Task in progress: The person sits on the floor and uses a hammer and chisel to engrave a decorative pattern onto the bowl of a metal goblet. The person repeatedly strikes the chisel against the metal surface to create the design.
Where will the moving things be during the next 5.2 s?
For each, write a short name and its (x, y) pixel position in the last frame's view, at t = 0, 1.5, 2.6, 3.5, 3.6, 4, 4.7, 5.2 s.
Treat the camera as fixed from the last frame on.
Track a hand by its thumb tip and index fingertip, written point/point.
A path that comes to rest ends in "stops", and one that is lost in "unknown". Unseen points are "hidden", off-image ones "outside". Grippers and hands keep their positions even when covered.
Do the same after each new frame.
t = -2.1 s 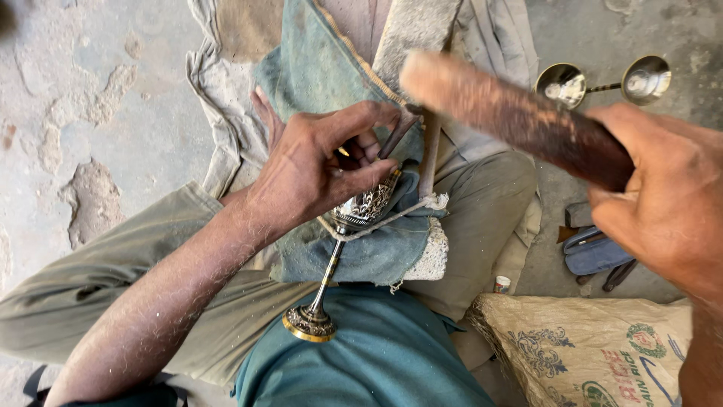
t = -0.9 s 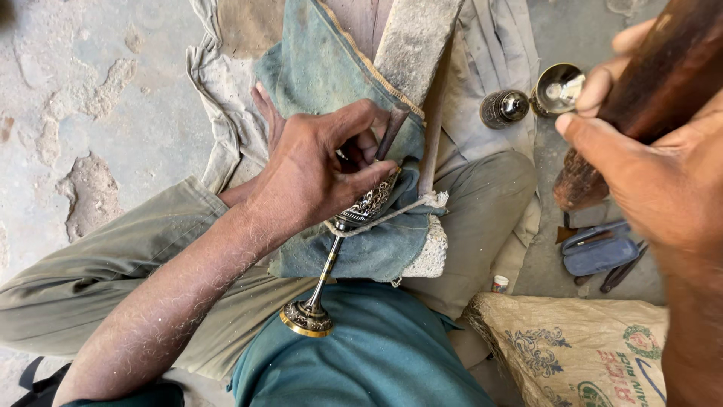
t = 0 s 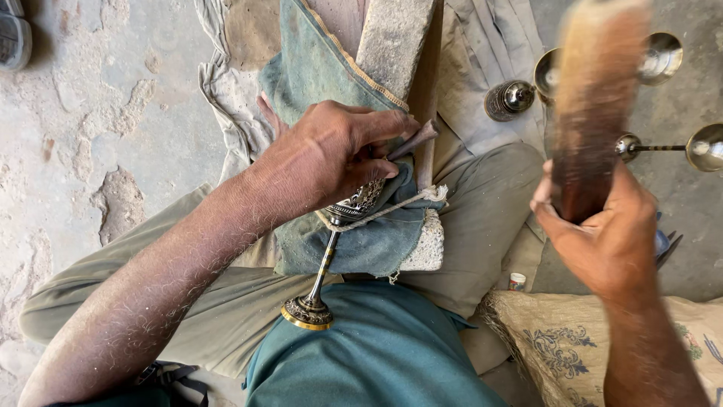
wooden mallet stick: (590, 124) (576, 131) (539, 137) (632, 135) (624, 130) (593, 129) (543, 148) (526, 153)
left hand: (396, 179)/(415, 122) (399, 173)/(418, 119) (396, 174)/(422, 117) (400, 175)/(408, 132) (394, 178)/(396, 135) (391, 187)/(409, 134) (394, 182)/(414, 127) (389, 181)/(416, 127)
right hand: (542, 200)/(555, 172) (541, 205)/(553, 174) (533, 197)/(545, 175) (542, 195)/(558, 186) (544, 198)/(562, 189) (544, 205)/(555, 178) (546, 201)/(553, 180) (536, 206)/(548, 180)

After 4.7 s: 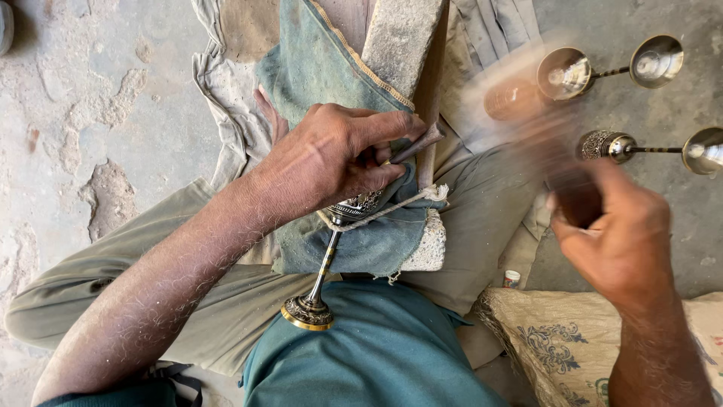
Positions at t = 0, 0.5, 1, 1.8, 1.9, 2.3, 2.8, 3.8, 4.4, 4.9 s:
wooden mallet stick: (544, 147) (528, 151) (634, 133) (646, 119) (532, 158) (660, 149) (630, 183) (708, 119) (553, 158) (633, 89)
small metal chisel: (415, 147) (414, 151) (412, 154) (407, 153) (413, 149) (381, 123) (384, 148) (388, 146) (387, 148) (384, 141)
left hand: (399, 179)/(420, 124) (394, 178)/(422, 124) (394, 180)/(418, 132) (395, 182)/(412, 135) (395, 182)/(409, 134) (378, 169)/(385, 113) (376, 182)/(381, 144) (377, 184)/(395, 129) (375, 183)/(392, 130) (373, 180)/(387, 126)
right hand: (546, 199)/(553, 179) (536, 205)/(549, 179) (547, 195)/(561, 177) (556, 189)/(572, 162) (554, 194)/(564, 170) (544, 205)/(572, 182) (514, 237)/(539, 194) (578, 203)/(593, 169) (581, 213)/(589, 179) (592, 196)/(596, 155)

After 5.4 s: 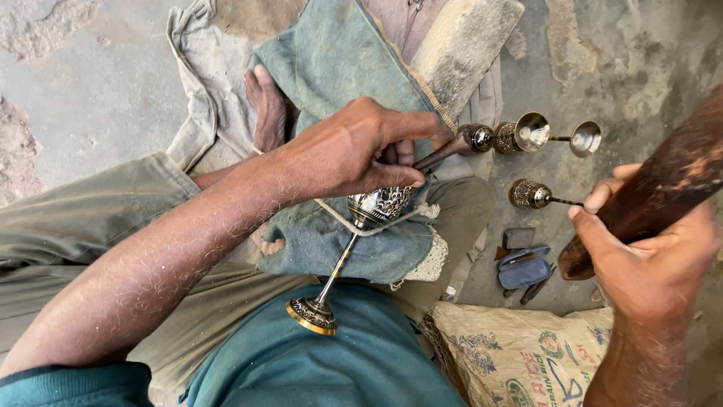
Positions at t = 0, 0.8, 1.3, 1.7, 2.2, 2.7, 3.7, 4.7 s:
wooden mallet stick: (661, 187) (657, 164) (645, 124) (586, 125) (455, 218) (447, 221) (593, 203) (489, 240)
small metal chisel: (438, 156) (426, 149) (420, 146) (405, 143) (336, 325) (363, 265) (414, 150) (439, 187)
engraved metal goblet: (358, 228) (358, 228) (358, 228) (358, 228) (351, 224) (341, 219) (345, 227) (345, 227)
left hand: (417, 188)/(446, 142) (410, 183)/(432, 136) (410, 178)/(430, 125) (402, 175)/(422, 121) (343, 332)/(341, 311) (361, 322)/(360, 304) (410, 180)/(419, 139) (412, 198)/(449, 175)
right hand: (578, 211)/(597, 183) (578, 192)/(606, 155) (566, 188)/(590, 147) (569, 195)/(572, 165) (438, 242)/(446, 229) (427, 239)/(436, 231) (497, 254)/(522, 241) (454, 274)/(470, 262)

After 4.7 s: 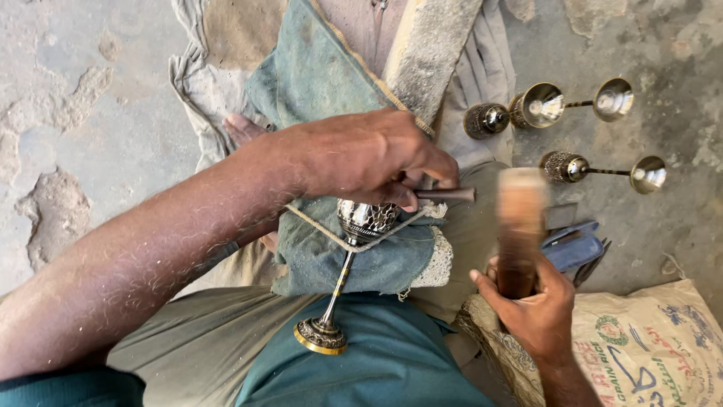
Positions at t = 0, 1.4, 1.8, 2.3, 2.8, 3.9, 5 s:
wooden mallet stick: (519, 240) (551, 198) (534, 206) (625, 203) (584, 150) (519, 138) (516, 111)
small metal chisel: (443, 196) (438, 176) (439, 178) (441, 179) (416, 161) (374, 156) (377, 153)
left hand: (414, 211)/(453, 181) (415, 202)/(459, 158) (416, 207)/(455, 167) (415, 204)/(451, 167) (408, 195)/(422, 149) (385, 185)/(374, 147) (385, 182)/(380, 140)
right hand: (482, 280)/(499, 265) (533, 255)/(543, 229) (540, 249)/(545, 226) (551, 242)/(569, 223) (562, 215)/(580, 195) (587, 186)/(597, 139) (559, 181)/(566, 140)

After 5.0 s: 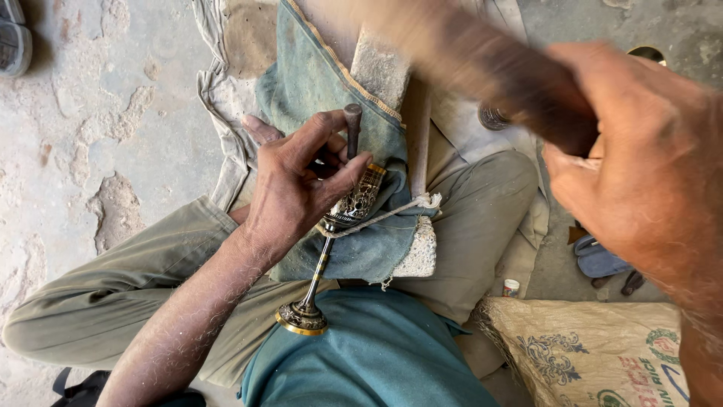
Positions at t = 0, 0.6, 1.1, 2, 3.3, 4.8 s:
wooden mallet stick: (486, 66) (475, 95) (495, 92) (577, 99) (510, 207) (577, 265)
small metal chisel: (352, 132) (354, 133) (351, 133) (399, 146) (405, 161) (231, 203)
left hand: (365, 161)/(354, 119) (365, 162)/(356, 122) (365, 162)/(352, 124) (391, 178)/(398, 130) (398, 184)/(399, 154) (238, 220)/(233, 201)
right hand: (551, 140)/(549, 89) (562, 144)/(554, 100) (562, 166)/(566, 110) (527, 180)/(545, 147) (470, 248)/(487, 224) (504, 256)/(526, 250)

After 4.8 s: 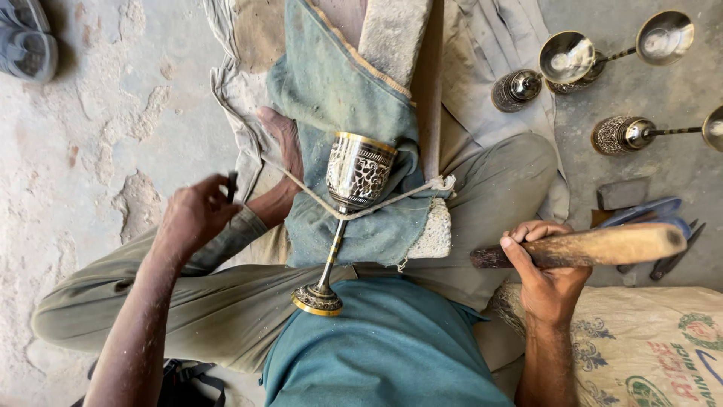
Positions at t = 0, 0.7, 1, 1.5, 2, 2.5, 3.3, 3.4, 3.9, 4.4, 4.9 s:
wooden mallet stick: (582, 249) (571, 208) (652, 239) (681, 207) (680, 187) (646, 286) (683, 227) (599, 207) (601, 201) (594, 183) (614, 167)
small metal chisel: (230, 188) (357, 128) (376, 118) (437, 117) (445, 130) (444, 156) (440, 146) (444, 155) (438, 149) (433, 140) (430, 134)
left hand: (237, 205)/(233, 186) (365, 165)/(363, 122) (377, 157)/(381, 106) (418, 153)/(447, 98) (412, 167)/(457, 118) (413, 178)/(464, 141) (412, 175)/(461, 133) (416, 178)/(462, 138) (416, 178)/(456, 136) (412, 171)/(452, 124) (410, 167)/(448, 121)
right hand: (507, 241)/(530, 235) (509, 260)/(522, 229) (492, 283)/(524, 223) (534, 263)/(579, 220) (554, 249)/(582, 226) (528, 295)/(504, 285) (566, 251)/(595, 229) (575, 254)/(600, 223) (562, 251)/(580, 216) (572, 242)/(585, 214) (576, 231)/(586, 199)

